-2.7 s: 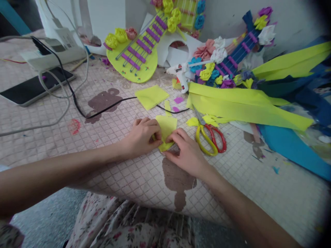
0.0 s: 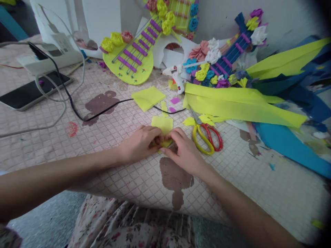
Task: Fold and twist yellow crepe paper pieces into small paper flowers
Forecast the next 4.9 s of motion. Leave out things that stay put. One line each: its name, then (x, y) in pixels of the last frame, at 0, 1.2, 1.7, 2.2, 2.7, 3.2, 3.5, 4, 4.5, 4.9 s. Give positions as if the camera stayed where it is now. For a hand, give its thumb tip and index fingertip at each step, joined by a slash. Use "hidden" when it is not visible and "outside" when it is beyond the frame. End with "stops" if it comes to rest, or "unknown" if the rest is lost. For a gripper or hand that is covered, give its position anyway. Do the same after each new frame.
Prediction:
left hand: (161, 146)/(160, 143) (158, 146)/(161, 143) (158, 146)/(162, 143) (160, 147)/(160, 146) (159, 148)/(160, 146) (161, 150)/(161, 143) (160, 146)/(161, 144) (161, 146)/(161, 145) (157, 125)/(157, 118) (157, 129)/(158, 118)
right hand: (162, 148)/(165, 142) (167, 144)/(169, 144) (167, 143)/(169, 144) (167, 143)/(169, 144) (167, 143)/(168, 144) (167, 143)/(168, 144) (167, 143)/(168, 144) (175, 138)/(173, 139) (174, 137)/(173, 136) (173, 136)/(172, 136)

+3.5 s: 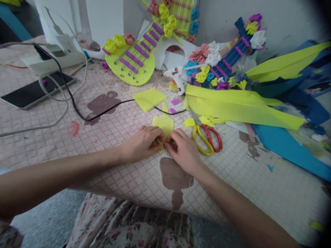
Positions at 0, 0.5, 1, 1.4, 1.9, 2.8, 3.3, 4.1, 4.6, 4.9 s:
yellow crepe paper square: (163, 130) (164, 131) (162, 134) (162, 134) (162, 134) (157, 133) (161, 141) (165, 130) (149, 134) (152, 135)
left hand: (160, 146)/(161, 144) (161, 146)/(162, 145) (158, 125)/(158, 119) (158, 129)/(159, 119) (156, 128)/(155, 125) (164, 124)/(164, 125) (165, 127)/(161, 136) (155, 122)/(159, 115) (160, 122)/(161, 112) (151, 149)/(156, 140)
right hand: (168, 143)/(169, 144) (175, 139)/(174, 139) (174, 137)/(173, 137) (174, 137)/(172, 136) (174, 137)/(172, 134) (180, 133)/(179, 126) (177, 136)/(178, 123) (184, 136)/(177, 130) (176, 144)/(172, 146) (175, 145)/(173, 145)

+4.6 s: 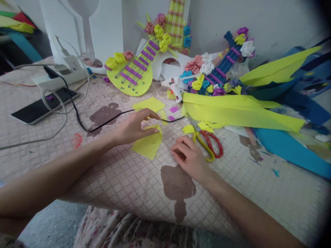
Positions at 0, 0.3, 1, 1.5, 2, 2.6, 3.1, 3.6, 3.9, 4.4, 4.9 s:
yellow crepe paper square: (149, 143) (152, 143) (161, 139) (161, 146) (164, 146) (162, 147) stops
left hand: (159, 131)/(160, 121) (152, 158)/(157, 148) (164, 155)/(166, 151) (153, 146)/(160, 147) (159, 147)/(158, 151) (155, 154)/(152, 158) (153, 154)/(153, 156) (155, 150)/(153, 152) (155, 151)/(152, 153) (153, 153)/(152, 155) (153, 151)/(152, 152)
right hand: (176, 152)/(172, 153) (175, 153)/(173, 153) (173, 152)/(169, 152) (177, 151)/(175, 152) (176, 153)/(171, 152) (173, 157)/(169, 156) (170, 159)/(168, 161) (166, 155)/(168, 156) (166, 157)/(165, 157) (166, 156)/(168, 157) (166, 155)/(167, 155)

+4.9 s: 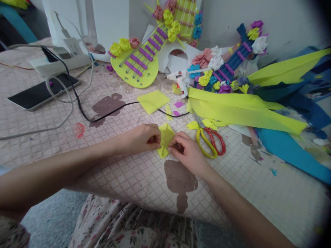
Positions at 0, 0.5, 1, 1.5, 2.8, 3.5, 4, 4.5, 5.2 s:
left hand: (157, 145)/(156, 146) (155, 145)/(154, 146) (155, 144)/(154, 146) (156, 144)/(158, 144) (161, 152)/(159, 147) (160, 149)/(162, 143) (154, 150)/(155, 152) (158, 149)/(157, 149) (158, 150)/(157, 149)
right hand: (169, 149)/(171, 149) (169, 150)/(170, 150) (169, 148)/(171, 150) (169, 149)/(169, 148) (167, 153)/(166, 149) (168, 151)/(167, 144) (172, 155)/(171, 155) (169, 151)/(169, 152) (169, 156)/(170, 156)

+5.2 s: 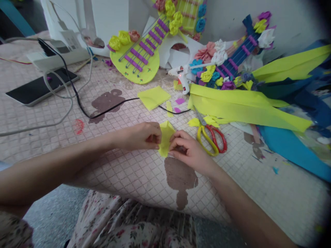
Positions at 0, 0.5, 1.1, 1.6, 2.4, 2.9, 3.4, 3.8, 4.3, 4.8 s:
right hand: (170, 153)/(171, 153) (169, 147)/(170, 148) stops

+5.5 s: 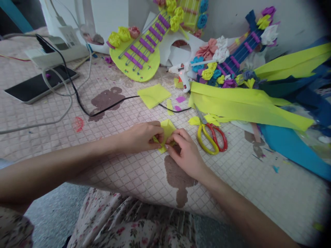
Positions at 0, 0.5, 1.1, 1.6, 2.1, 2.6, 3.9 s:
left hand: (160, 145)/(159, 143) (160, 145)/(159, 143) (160, 146)/(159, 144) (155, 140)/(157, 140) (163, 145)/(164, 148) (160, 147)/(165, 146) (168, 137)/(167, 126)
right hand: (170, 146)/(167, 145) (169, 147)/(168, 146) (165, 147)/(167, 146) (163, 150)/(168, 147) (164, 150)/(168, 145) (178, 143)/(174, 140) (183, 131)/(189, 123)

